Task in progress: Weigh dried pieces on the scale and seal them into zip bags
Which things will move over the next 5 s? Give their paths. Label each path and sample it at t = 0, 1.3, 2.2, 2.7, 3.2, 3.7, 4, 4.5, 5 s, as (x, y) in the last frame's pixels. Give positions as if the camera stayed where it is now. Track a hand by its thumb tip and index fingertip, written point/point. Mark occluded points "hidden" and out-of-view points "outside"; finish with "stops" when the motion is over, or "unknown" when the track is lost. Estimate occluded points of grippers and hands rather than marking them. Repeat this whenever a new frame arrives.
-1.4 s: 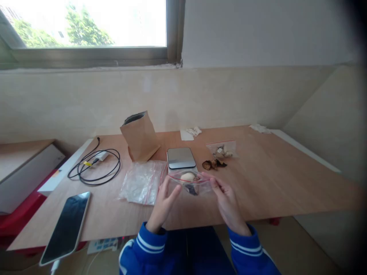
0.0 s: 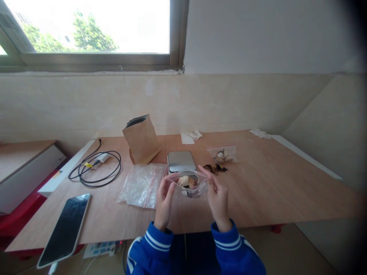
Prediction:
filled clear zip bag: (189, 184) (192, 184) (192, 194) stops
left hand: (175, 183)/(177, 175) (180, 190)/(182, 176) (177, 185)/(181, 182) (174, 185)/(174, 184) (172, 185)/(172, 184) (171, 185)/(173, 184) (176, 186)/(176, 184) (175, 186)/(176, 186) (173, 186)/(176, 183)
right hand: (210, 176)/(200, 168) (217, 182)/(210, 181) (210, 183)/(206, 183) (213, 184)/(208, 183) (213, 186)/(210, 183) (213, 185)/(209, 184) (215, 185)/(208, 182) (215, 185)/(210, 185) (214, 185)/(209, 185)

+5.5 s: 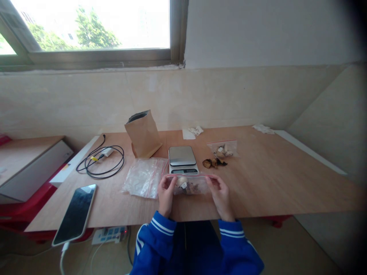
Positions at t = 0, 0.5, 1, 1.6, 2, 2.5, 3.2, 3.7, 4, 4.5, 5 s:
right hand: (207, 179)/(207, 178) (205, 179)/(203, 176) (203, 179)/(200, 177) (204, 180)/(201, 178) (204, 179)/(202, 178) (202, 181)/(201, 179) (200, 181)/(200, 178) (201, 181)/(200, 180) (201, 182)/(200, 180) stops

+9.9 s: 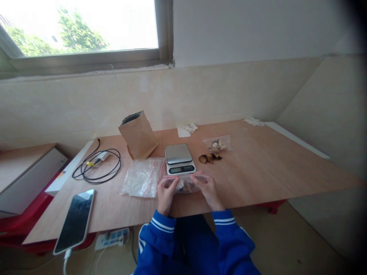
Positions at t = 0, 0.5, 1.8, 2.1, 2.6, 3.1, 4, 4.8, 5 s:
filled clear zip bag: (185, 184) (185, 186) (186, 188) (185, 187) (185, 187) (184, 187) (183, 185) (184, 185) (215, 167)
left hand: (178, 179)/(179, 178) (180, 179)/(179, 176) (183, 182)/(182, 181) (180, 180)/(182, 179) (176, 178)/(177, 178) (175, 177)/(175, 178) (172, 177)/(174, 179) (159, 176)/(170, 177) (162, 176)/(173, 178)
right hand: (191, 178)/(192, 179) (191, 180)/(188, 177) (186, 181)/(185, 181) (185, 179)/(185, 181) (190, 176)/(187, 176) (186, 179)/(185, 177) (193, 174)/(190, 173) (197, 176)/(193, 177) (223, 158)/(221, 162)

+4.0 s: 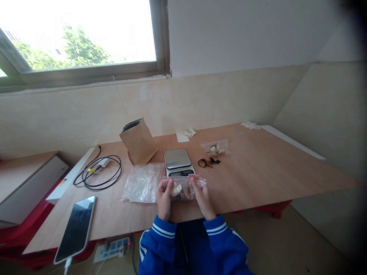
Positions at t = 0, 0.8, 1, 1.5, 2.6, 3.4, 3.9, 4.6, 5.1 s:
filled clear zip bag: (183, 189) (184, 189) (214, 170) (223, 155) stops
bunch of dried peel pieces: (208, 162) (208, 162) (208, 162) (208, 162) (194, 156) (174, 160) (173, 159) (172, 155) (171, 149)
brown paper pouch with red label: (139, 142) (139, 142) (139, 142) (139, 142) (139, 142) (139, 142) (138, 145) (151, 158) (155, 163)
left hand: (173, 181)/(174, 183) (159, 181)/(170, 181) (163, 181)/(173, 183) (166, 182)/(176, 185) (170, 182)/(180, 188) (157, 184)/(162, 181) (141, 160)/(126, 153) (140, 167)/(140, 160) (141, 165)/(140, 161)
right hand: (193, 178)/(189, 177) (196, 180)/(193, 181) (222, 162)/(220, 166) (227, 143)/(234, 136) (190, 156)/(192, 153) (181, 158)/(179, 150) (180, 157)/(175, 151) (160, 156)/(153, 156) unknown

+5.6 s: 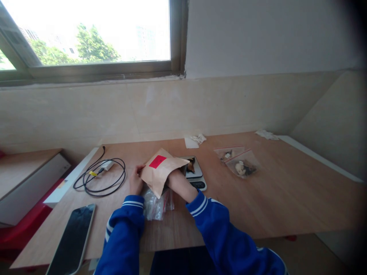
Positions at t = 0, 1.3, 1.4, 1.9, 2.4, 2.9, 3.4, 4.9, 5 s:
brown paper pouch with red label: (161, 170) (160, 169) (160, 168) (159, 166) (159, 167) (161, 171) (163, 174) (147, 151) (144, 150)
dried peel piece: hidden (177, 165) (175, 165) (197, 172) stops
right hand: (158, 173)/(152, 166) (179, 172)/(172, 168) (182, 172)/(176, 167) (204, 169)/(205, 168) (203, 165)/(199, 162) (163, 187)/(157, 189) (169, 190)/(165, 178) (211, 184)/(204, 180) (215, 187)/(208, 184)

